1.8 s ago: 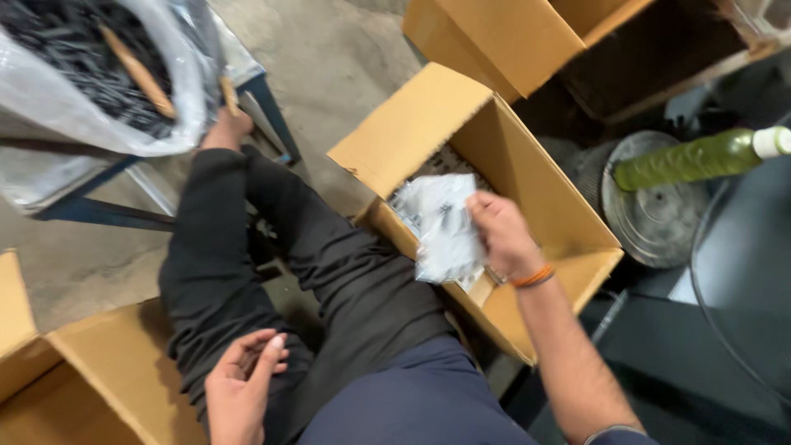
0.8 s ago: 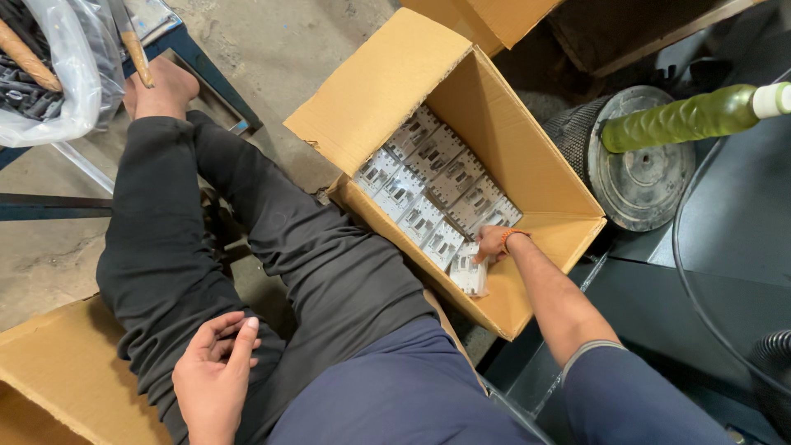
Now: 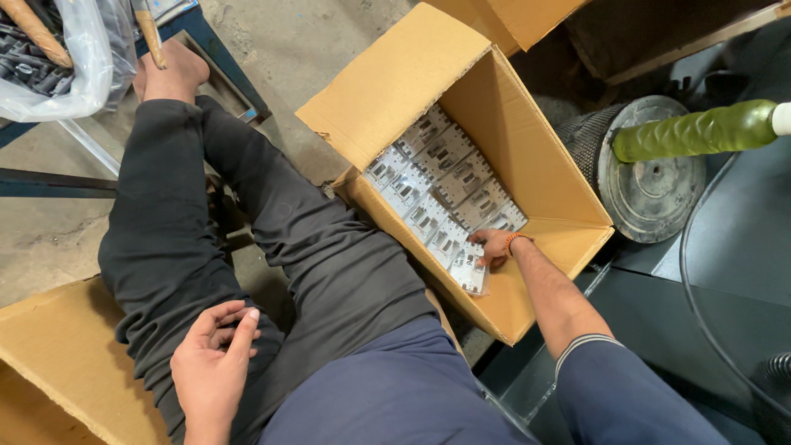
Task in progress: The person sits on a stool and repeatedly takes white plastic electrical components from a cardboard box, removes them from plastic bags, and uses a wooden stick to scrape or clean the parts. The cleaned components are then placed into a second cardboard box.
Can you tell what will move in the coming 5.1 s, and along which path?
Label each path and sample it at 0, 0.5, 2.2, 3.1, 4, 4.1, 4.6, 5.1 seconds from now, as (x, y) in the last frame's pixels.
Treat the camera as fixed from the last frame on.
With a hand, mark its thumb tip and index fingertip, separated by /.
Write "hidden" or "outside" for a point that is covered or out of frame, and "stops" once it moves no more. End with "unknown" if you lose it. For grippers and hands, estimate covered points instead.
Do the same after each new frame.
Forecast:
flat cardboard divider sheet: hidden hidden outside (120, 403) outside outside outside (372, 129)
left hand: (252, 315)/(244, 305) (250, 314)/(242, 305) (37, 440)/(41, 437) (123, 321)/(69, 294) outside outside unknown
right hand: (478, 267)/(467, 245) (468, 270)/(462, 239) (411, 182)/(419, 168) (309, 232)/(319, 226) (271, 268)/(280, 242) (223, 319)/(218, 253) (252, 367)/(225, 319) (573, 165)/(578, 143)

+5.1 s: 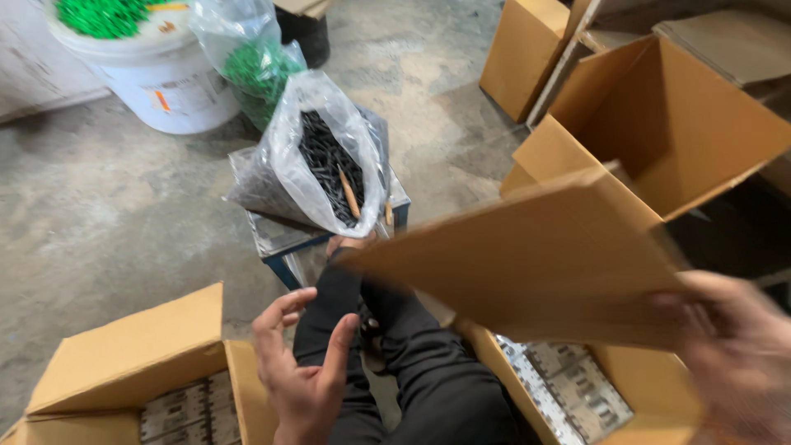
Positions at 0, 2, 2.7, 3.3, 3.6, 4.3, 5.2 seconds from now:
flat cardboard divider sheet: (531, 266) hidden hidden (572, 370) stops
white plastic electrical component: outside outside outside outside (242, 431) (365, 417) (358, 415)
small clear plastic bag: outside outside outside outside (241, 427) (364, 408) (369, 400)
left hand: (346, 322)/(301, 303) outside outside outside (236, 438)/(238, 421) (359, 397)/(357, 383) (353, 395)/(349, 386)
right hand: (680, 308)/(681, 293) (486, 318)/(492, 312) (430, 356)/(433, 351) (425, 351)/(428, 347) (410, 364)/(398, 359) (423, 374)/(412, 368) (433, 382)/(428, 375)

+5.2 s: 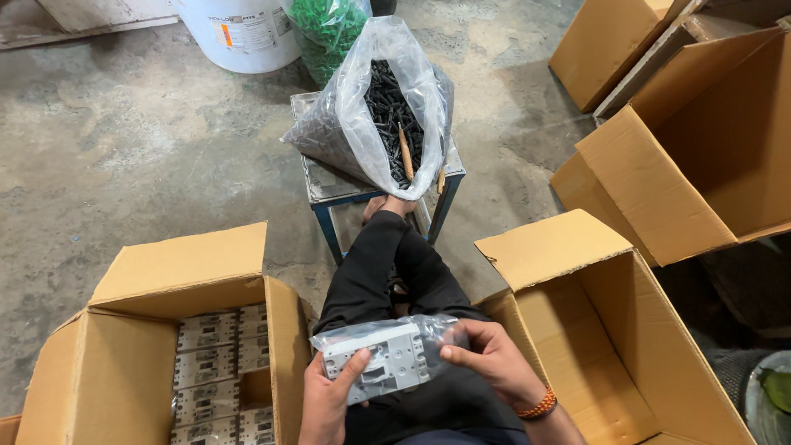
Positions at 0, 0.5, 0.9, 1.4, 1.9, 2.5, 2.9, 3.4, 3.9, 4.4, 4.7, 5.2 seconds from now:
white plastic electrical component: (377, 363) (374, 362) (373, 360) (380, 360) (382, 366) (409, 375) (407, 367) (426, 344) (429, 343) (424, 347) (422, 351) (411, 380)
small clear plastic bag: (389, 352) (386, 350) (385, 351) (388, 349) (391, 359) (421, 365) (421, 359) (365, 336) (328, 331) (331, 331) (313, 334) (299, 377)
left hand: (365, 351)/(361, 343) (363, 352)/(358, 340) (364, 349)/(360, 339) (363, 348)/(363, 341) (353, 344)/(366, 343) (355, 343)/(384, 345) (353, 345)/(361, 349) (296, 333)/(312, 336) (266, 334)/(260, 329) (267, 331)/(268, 323) (250, 329)/(255, 325) (246, 333)/(258, 323)
right hand: (444, 353)/(440, 346) (447, 349)/(456, 347) (441, 363)/(438, 358) (452, 349)/(450, 337) (466, 374)/(449, 358) (442, 367)/(436, 355) (441, 368)/(434, 342) (471, 338)/(464, 319) (472, 334)/(462, 320) (466, 334)/(455, 322) (465, 334)/(452, 323) (448, 345)/(432, 335)

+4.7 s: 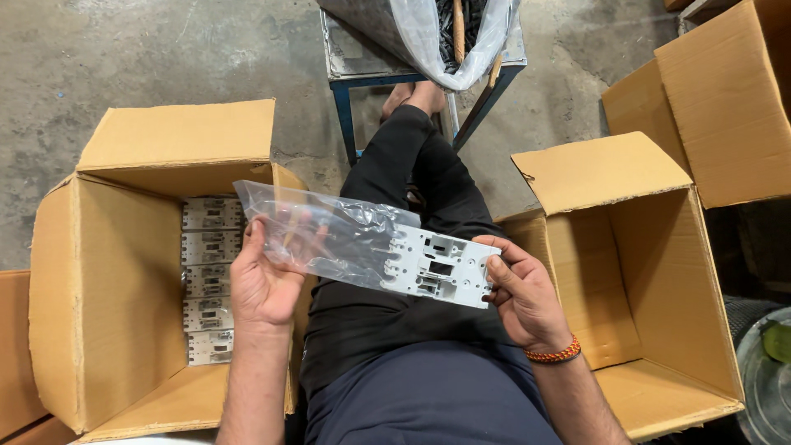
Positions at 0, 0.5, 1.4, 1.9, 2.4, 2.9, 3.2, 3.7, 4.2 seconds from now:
white plastic electrical component: (441, 268) (426, 296) (426, 293) (399, 287) (400, 282) (369, 210) (374, 70) (383, 41) (391, 55)
small clear plastic bag: (324, 236) (306, 278) (328, 282) (343, 252) (342, 253) (310, 184) (363, 32) outside (414, 11)
flat metal file with wooden handle: (497, 67) (497, 67) (497, 67) (497, 67) (497, 67) (497, 67) (509, 70) (523, 100) (429, 109)
left hand: (255, 223)/(261, 219) (250, 226)/(263, 217) (255, 242)/(310, 234) (360, 251)/(366, 246) (366, 245)/(380, 244) (366, 192)/(360, 176) (379, 57)/(368, 23) (412, 29)/outside (429, 49)/outside
right hand: (492, 257)/(477, 244) (473, 267)/(454, 254) (457, 264)/(433, 264) (451, 270)/(442, 257) (452, 269)/(443, 257) (473, 173)/(465, 168) (513, 63)/(515, 71) (525, 127)/(510, 122) (429, 140)/(431, 164)

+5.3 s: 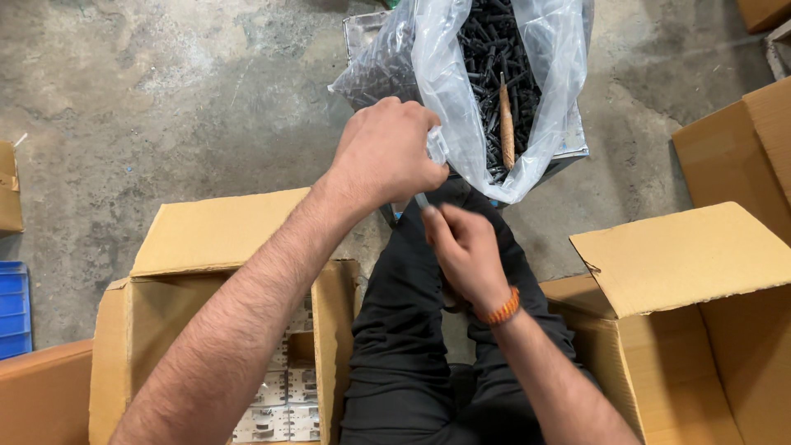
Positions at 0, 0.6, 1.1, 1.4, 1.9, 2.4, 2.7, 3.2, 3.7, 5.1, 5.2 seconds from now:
white plastic electrical component: (403, 201) (403, 202) (403, 202) (401, 201) (396, 199) (396, 198) (398, 193) (399, 193) (410, 381) (398, 368) (398, 376)
small clear plastic bag: (436, 145) (433, 141) (435, 148) (432, 143) (432, 141) (427, 141) (427, 139) (407, 139) (334, 324) (387, 404) (389, 414)
flat metal file with wooden handle: (425, 206) (423, 196) (421, 200) (418, 198) (415, 193) (413, 195) (433, 257) (497, 325) (482, 332) (545, 166) (534, 175)
left hand: (432, 166)/(430, 123) (428, 164)/(427, 126) (424, 163)/(425, 140) (424, 161)/(422, 143) (423, 159)/(421, 136) (421, 163)/(421, 136) (421, 162)/(417, 138) (418, 169)/(404, 146) (400, 343)/(407, 327) (375, 349)/(382, 346) (374, 354)/(381, 349)
right hand: (428, 209)/(436, 240) (418, 193)/(427, 226) (419, 197)/(427, 228) (421, 202)/(432, 235) (416, 193)/(426, 227) (413, 193)/(423, 226) (438, 259)/(449, 289) (495, 312)/(503, 337) (483, 311)/(487, 334) (537, 146)/(545, 130) (529, 151)/(541, 132)

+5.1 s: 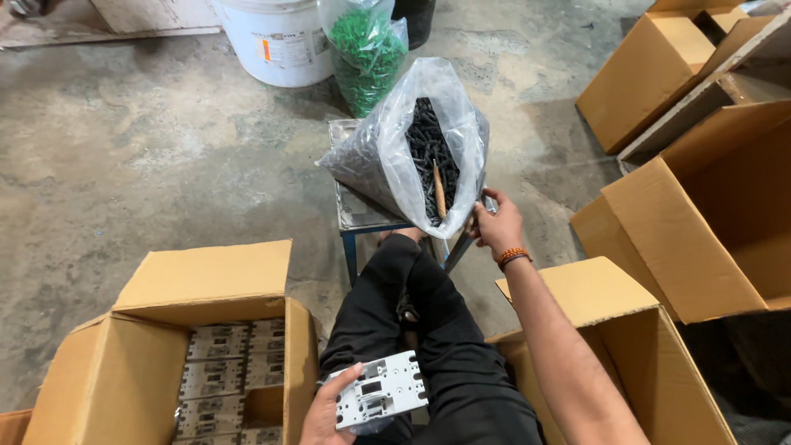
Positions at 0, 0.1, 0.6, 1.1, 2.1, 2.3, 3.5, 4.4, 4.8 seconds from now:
white plastic electrical component: (378, 389) (378, 395) (396, 388) (389, 438) (378, 422) (377, 422) (379, 423) (384, 421) (389, 422)
small clear plastic bag: (368, 425) (370, 432) (354, 429) (313, 423) outside outside (331, 441) outside outside
flat metal file with wooden handle: (481, 208) (475, 215) (459, 233) stops
left hand: (358, 370)/(364, 371) (358, 372)/(363, 372) (397, 408)/(381, 374) (288, 376)/(344, 378) (369, 435)/(360, 409) (369, 437)/(360, 411) (362, 426)/(369, 416) (380, 438)/(371, 413) (386, 439)/(374, 413)
right hand: (477, 203)/(482, 195) (472, 207)/(480, 197) (443, 370)/(425, 362) (444, 443)/(431, 438) outside/(402, 430) outside/(400, 429) outside/(428, 409) (400, 420)/(415, 352) (407, 422)/(413, 357)

